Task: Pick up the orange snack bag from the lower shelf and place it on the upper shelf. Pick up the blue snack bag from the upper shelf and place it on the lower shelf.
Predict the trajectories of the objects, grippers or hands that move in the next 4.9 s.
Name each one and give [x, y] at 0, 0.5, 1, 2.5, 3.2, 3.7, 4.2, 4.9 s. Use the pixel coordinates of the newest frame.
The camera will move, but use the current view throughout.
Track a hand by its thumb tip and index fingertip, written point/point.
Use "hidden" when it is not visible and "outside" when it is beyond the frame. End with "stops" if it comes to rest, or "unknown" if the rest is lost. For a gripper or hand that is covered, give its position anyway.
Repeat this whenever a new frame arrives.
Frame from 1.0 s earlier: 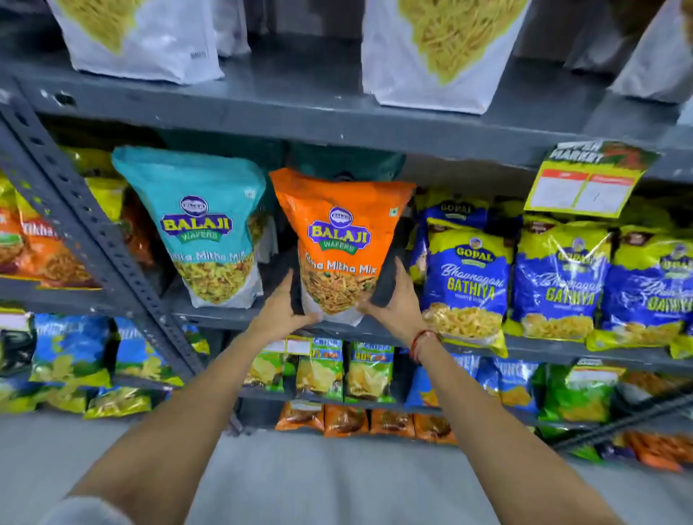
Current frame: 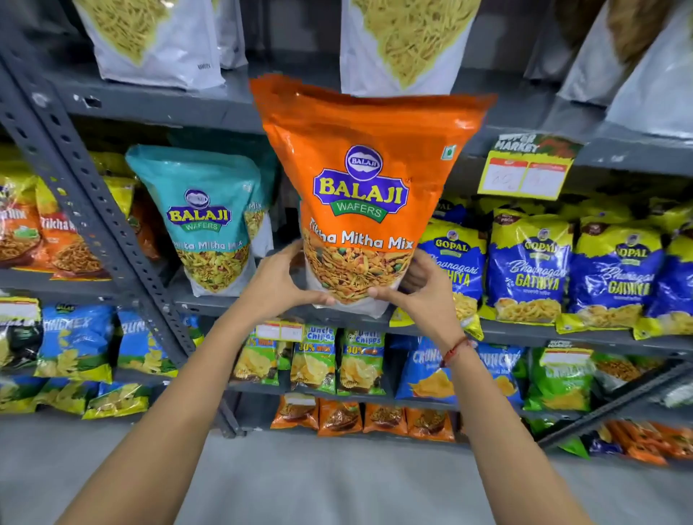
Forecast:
orange Balaji Tikha Mitha Mix bag: [363, 197] outside outside [558, 81] stops
teal Balaji Khatta Mitha Mix bag: hidden outside outside outside outside [436, 205] [347, 231] [338, 237]
left hand: [341, 301]/[317, 245] [485, 146]/[469, 66] [572, 97]/[535, 49] outside [616, 268]/[605, 177] [383, 299]/[369, 237] [317, 305]/[303, 262] [306, 306]/[298, 269]
right hand: [368, 291]/[389, 253] [562, 101]/[621, 41] [629, 63]/[662, 18] outside [660, 255]/outside [413, 302]/[446, 267] [337, 295]/[363, 268] [334, 307]/[355, 280]

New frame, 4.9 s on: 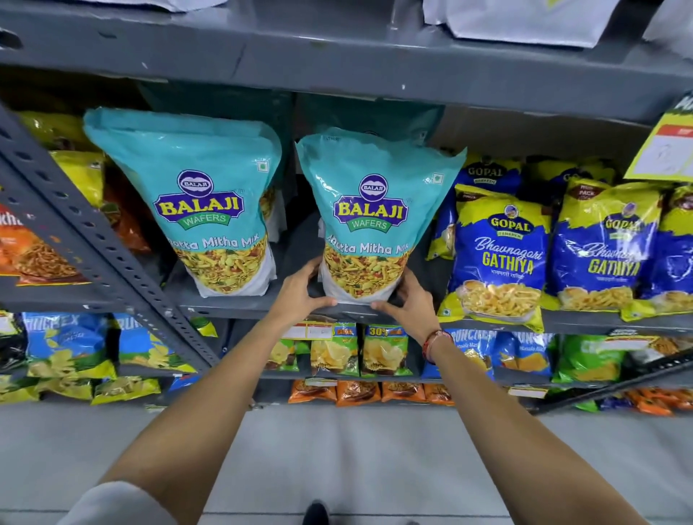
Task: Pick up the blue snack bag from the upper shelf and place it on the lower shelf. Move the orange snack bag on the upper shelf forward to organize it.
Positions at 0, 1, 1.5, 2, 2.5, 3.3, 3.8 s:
orange Balaji Tikha Mitha Mix bag: [671, 24] [671, 24] [671, 24] outside outside outside outside
left hand: [338, 304]/[323, 258] [438, 248]/[435, 222] outside outside outside outside outside
right hand: [370, 304]/[391, 268] [487, 234]/[498, 213] outside outside outside outside outside

